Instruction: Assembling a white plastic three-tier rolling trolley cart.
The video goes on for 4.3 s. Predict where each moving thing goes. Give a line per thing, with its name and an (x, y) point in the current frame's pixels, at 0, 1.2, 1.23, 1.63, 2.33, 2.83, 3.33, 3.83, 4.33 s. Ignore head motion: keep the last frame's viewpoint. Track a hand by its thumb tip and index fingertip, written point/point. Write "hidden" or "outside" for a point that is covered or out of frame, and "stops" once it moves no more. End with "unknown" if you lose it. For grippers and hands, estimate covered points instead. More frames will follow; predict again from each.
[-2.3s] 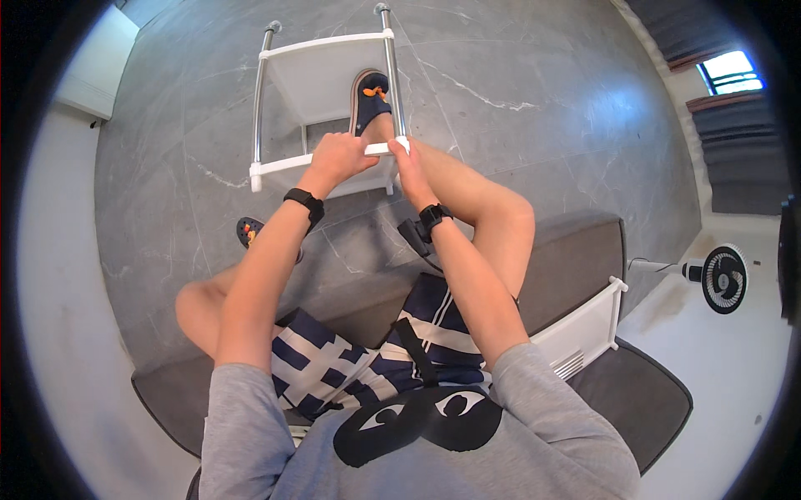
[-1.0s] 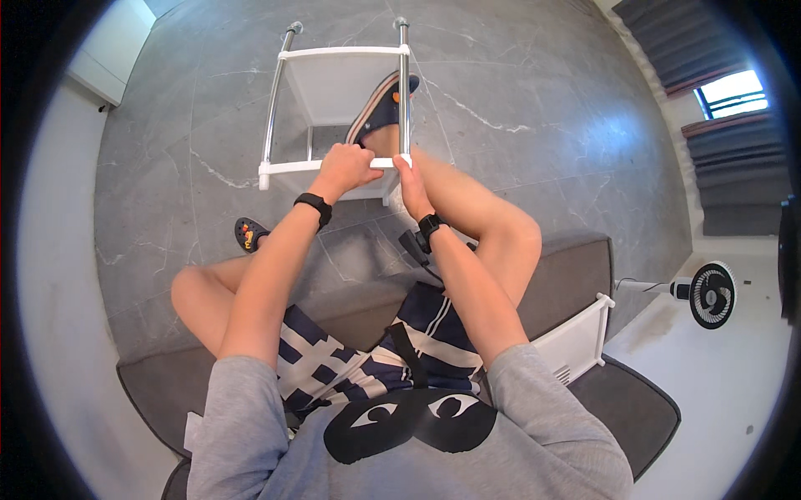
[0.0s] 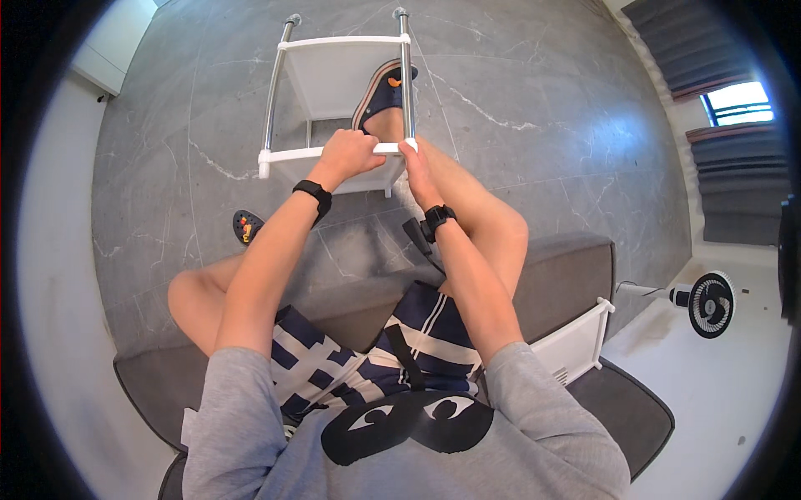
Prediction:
wheeled cart base with white shelf and metal poles: (340, 77) (318, 101) (315, 105) (311, 145) (299, 163) (311, 167) (312, 166) (297, 154) (312, 156)
white plastic shelf tray: (338, 169) (399, 178) (408, 181) (427, 164) (409, 142) (409, 146) (409, 147) (412, 133) (418, 141)
left hand: (383, 159)/(367, 152) (348, 228)/(353, 196) (361, 238)/(368, 207) (428, 230)/(409, 217) (437, 202)/(429, 195) (439, 199)/(435, 197) (433, 200)/(429, 199) (414, 197)/(410, 181) (386, 202)/(385, 175)
right hand: (404, 142)/(399, 147) (446, 128)/(462, 127) (449, 124)/(467, 122) (429, 174)/(446, 177) (436, 152)/(454, 156) (442, 150)/(461, 165) (440, 147)/(459, 163) (428, 150)/(442, 148) (432, 184)/(438, 171)

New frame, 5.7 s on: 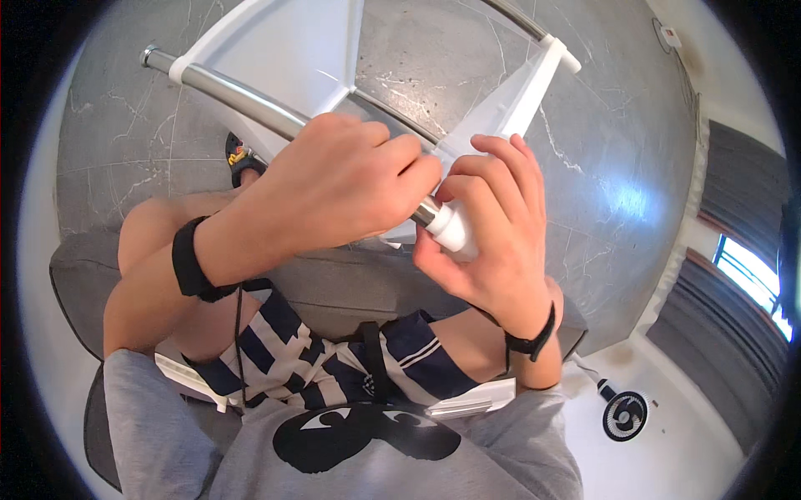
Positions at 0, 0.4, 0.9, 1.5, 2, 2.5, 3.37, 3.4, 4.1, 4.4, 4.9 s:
wheeled cart base with white shelf and metal poles: (285, 65) (302, 53) (334, 79) (447, 129) (474, 126) (492, 185) (494, 199) (491, 192) (458, 151) (453, 153) (397, 153)
white plastic shelf tray: (494, 131) (494, 128) (518, 93) outside (370, 17) (334, 134) (336, 190) (335, 193) (320, 161) (316, 175) (293, 180)
left hand: (402, 191)/(396, 175) (422, 158)/(386, 148) outside/(420, 20) outside (309, 26)/(338, 39) (319, 149)/(316, 106) (345, 172)/(346, 138) (343, 182)/(345, 148) (371, 239)/(349, 210) (367, 228)/(345, 202) (368, 267)/(354, 232)
right hand: (432, 232)/(444, 188) (453, 210)/(471, 185) (483, 181)/(533, 166) (382, 205)/(413, 164) (469, 172)/(478, 162) (546, 183)/(555, 170) (421, 162)/(427, 134) (413, 174)/(422, 156) (415, 227)/(432, 221) (408, 204)/(414, 198) (387, 278)/(398, 275)

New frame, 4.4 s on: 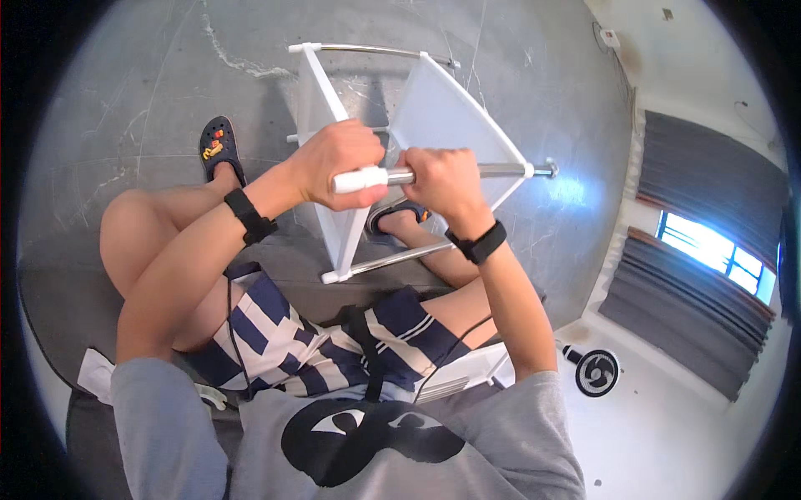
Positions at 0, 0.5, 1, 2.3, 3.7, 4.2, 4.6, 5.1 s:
wheeled cart base with white shelf and metal poles: (451, 132) (410, 128) (447, 130) (424, 141) (502, 146) (508, 139) (526, 159) (519, 158)
white plastic shelf tray: (325, 147) (303, 150) (323, 157) (299, 172) (372, 138) (386, 117) (409, 112) (399, 142)
left hand: (379, 192)/(358, 169) (382, 227)/(368, 196) (406, 221)/(389, 193) (362, 223)/(357, 202) (408, 192)/(417, 154) (436, 239)/(432, 206) (451, 246)/(447, 205) (455, 226)/(452, 198)
right hand: (404, 177)/(409, 172) (396, 238)/(404, 236) (406, 198)/(412, 190) (415, 205)/(420, 195) (456, 186)/(468, 183) (457, 259)/(471, 247) (456, 237)/(463, 232) (458, 205)/(465, 196)

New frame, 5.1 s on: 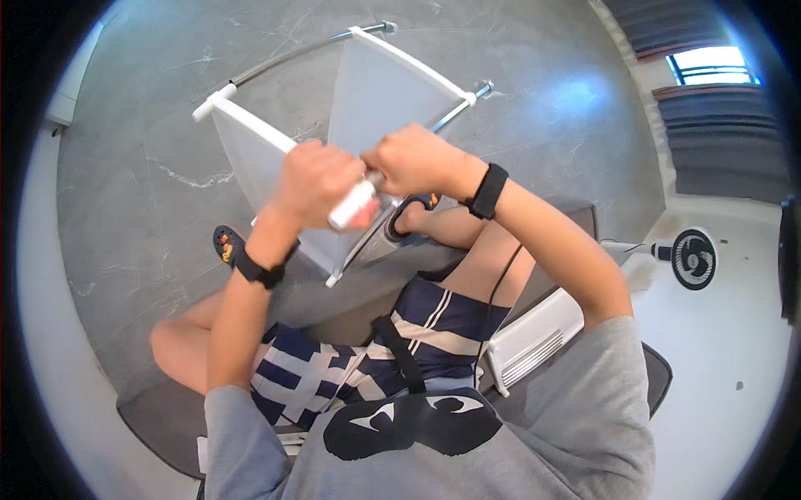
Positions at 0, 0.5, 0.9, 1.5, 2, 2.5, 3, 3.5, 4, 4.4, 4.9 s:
wheeled cart base with white shelf and metal poles: (388, 100) (339, 101) (343, 122) (338, 121) (299, 138) (287, 141) (276, 149) (327, 132) (371, 124) (340, 105) (309, 69)
white plastic shelf tray: (275, 175) (267, 194) (259, 204) (240, 211) (218, 217) (220, 236) (223, 268) (226, 206) (216, 245) (220, 229) (272, 174)
left hand: (369, 201)/(342, 182) (203, 69)/(207, 83) (179, 101)/(181, 114) (312, 242)/(289, 208) (313, 277)/(282, 256) (281, 233)/(255, 224) (255, 226)/(237, 224) (191, 88)/(207, 86) (145, 122)/(169, 133) (133, 142)/(151, 152) (165, 80)/(173, 86)
right hand: (378, 179)/(382, 166) (391, 228)/(382, 212) (383, 216)/(385, 207) (343, 203)/(354, 189) (349, 288)/(360, 267) (316, 210)/(325, 201) (288, 195)/(290, 181) (348, 255)/(359, 247) (407, 246)/(413, 240) (391, 165)/(389, 155) (380, 245)/(394, 196)

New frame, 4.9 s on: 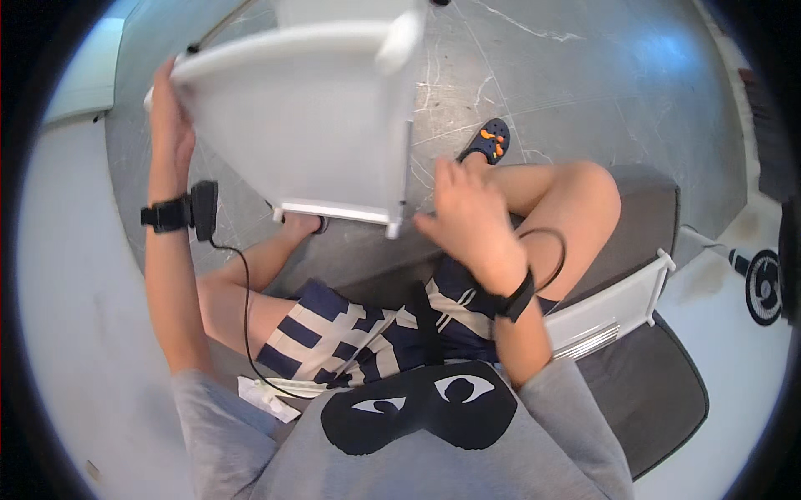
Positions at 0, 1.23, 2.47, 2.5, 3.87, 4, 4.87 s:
wheeled cart base with white shelf and metal poles: (344, 12) (358, 79) (347, 110) (346, 108) (359, 89) (354, 89) (375, 82)
white plastic shelf tray: (313, 125) (420, 29) (422, 92) (421, 91) (530, 130) (521, 138) (475, 96)
left hand: (177, 59)/(193, 57) (384, 141)/(378, 145) (365, 194)/(362, 191) (367, 195)/(364, 191) (365, 123)/(361, 131) (360, 118)/(357, 126) (413, 29)/(414, 23)
right hand: (428, 208)/(449, 153) (510, 34)/(518, 49) outside outside (668, 172)/(668, 168) (669, 199)/(673, 191) outside

